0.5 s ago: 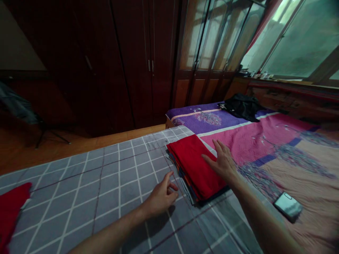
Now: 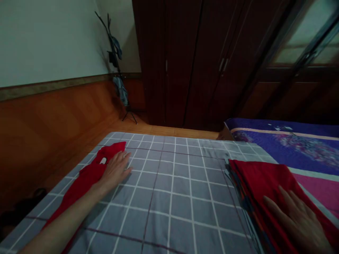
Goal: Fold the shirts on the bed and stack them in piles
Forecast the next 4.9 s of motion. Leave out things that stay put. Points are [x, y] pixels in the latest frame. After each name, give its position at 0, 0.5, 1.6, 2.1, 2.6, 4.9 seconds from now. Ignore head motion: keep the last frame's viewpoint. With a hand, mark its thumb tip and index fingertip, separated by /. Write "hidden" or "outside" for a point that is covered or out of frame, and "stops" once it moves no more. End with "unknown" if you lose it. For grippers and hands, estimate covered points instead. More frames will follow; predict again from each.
red T-shirt with cartoon eyes: [85, 182] [111, 191] [162, 204] [156, 191] [139, 190] [172, 192]
left hand: [131, 167]/[131, 155] [131, 163]/[134, 164] [165, 170]/[166, 159] [122, 138]/[120, 135] [184, 224]/[177, 186] [102, 235]/[110, 231]

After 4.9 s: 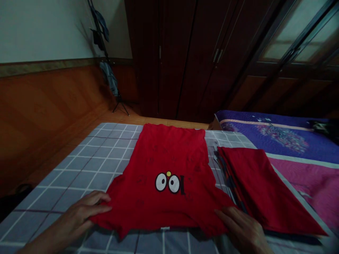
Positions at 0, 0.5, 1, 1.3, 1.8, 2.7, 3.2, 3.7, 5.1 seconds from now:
red T-shirt with cartoon eyes: [167, 176] [168, 182] [169, 188] [170, 183] stops

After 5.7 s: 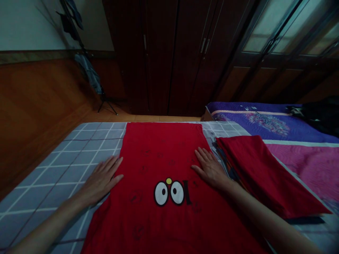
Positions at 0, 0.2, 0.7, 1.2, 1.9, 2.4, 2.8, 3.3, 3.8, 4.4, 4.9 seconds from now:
red T-shirt with cartoon eyes: [168, 183] [168, 183] [169, 185] [170, 185] [170, 183] [169, 182] [169, 182] [170, 183] [171, 177] stops
left hand: [122, 176]/[123, 160] [112, 198]/[115, 183] [91, 215]/[88, 219] [91, 221]/[86, 225] [84, 237]/[76, 234] [77, 240]/[74, 235] [73, 240]/[79, 222] [107, 242]/[115, 223] [101, 246]/[97, 238] [104, 244]/[102, 236] [99, 246]/[97, 242]
right hand: [189, 166]/[193, 152] [174, 184]/[177, 162] [186, 183]/[187, 163] [116, 253]/[125, 201] outside outside outside/[81, 249] outside [122, 216]/[118, 191] [126, 197]/[127, 203] [122, 211]/[120, 208]

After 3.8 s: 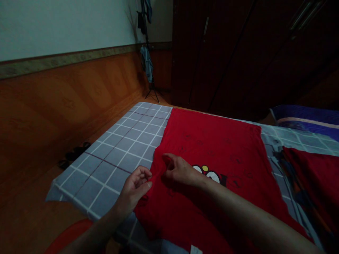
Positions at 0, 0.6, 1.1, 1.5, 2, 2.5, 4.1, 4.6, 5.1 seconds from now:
red T-shirt with cartoon eyes: [207, 168] [208, 166] [207, 167] [208, 167] [208, 168] [208, 167] [215, 172] [215, 172] [219, 173]
left hand: [153, 183]/[150, 178] [153, 184]/[150, 179] [151, 183]/[148, 181] [151, 185]/[149, 183] [157, 192]/[156, 187] [162, 200]/[171, 195] unknown
right hand: [164, 174]/[162, 157] [169, 163]/[168, 169] [165, 171]/[163, 169] [165, 170]/[164, 166] [172, 160]/[172, 162] [177, 162]/[174, 161] [190, 186]/[187, 159] outside outside

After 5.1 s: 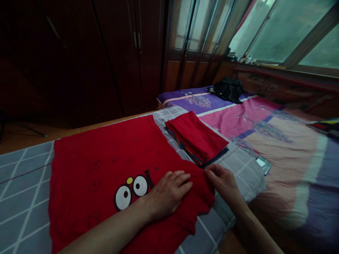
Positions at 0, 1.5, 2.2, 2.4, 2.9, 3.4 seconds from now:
left hand: [182, 193]/[193, 185] [179, 188]/[189, 176] [179, 189]/[189, 179] [179, 189]/[189, 179] [172, 165]/[176, 157] [170, 166]/[175, 162]
right hand: [204, 170]/[203, 174] [203, 189]/[205, 197] [206, 179]/[204, 177] [204, 183]/[204, 184] [187, 202]/[176, 195] [197, 205]/[186, 197]

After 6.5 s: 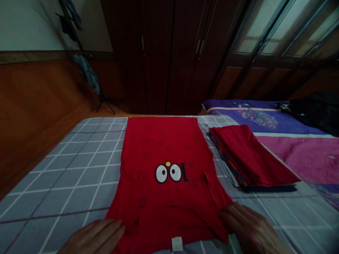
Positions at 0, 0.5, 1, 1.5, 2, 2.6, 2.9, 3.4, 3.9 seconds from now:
red T-shirt with cartoon eyes: [167, 171] [166, 172] [165, 173] [164, 156] stops

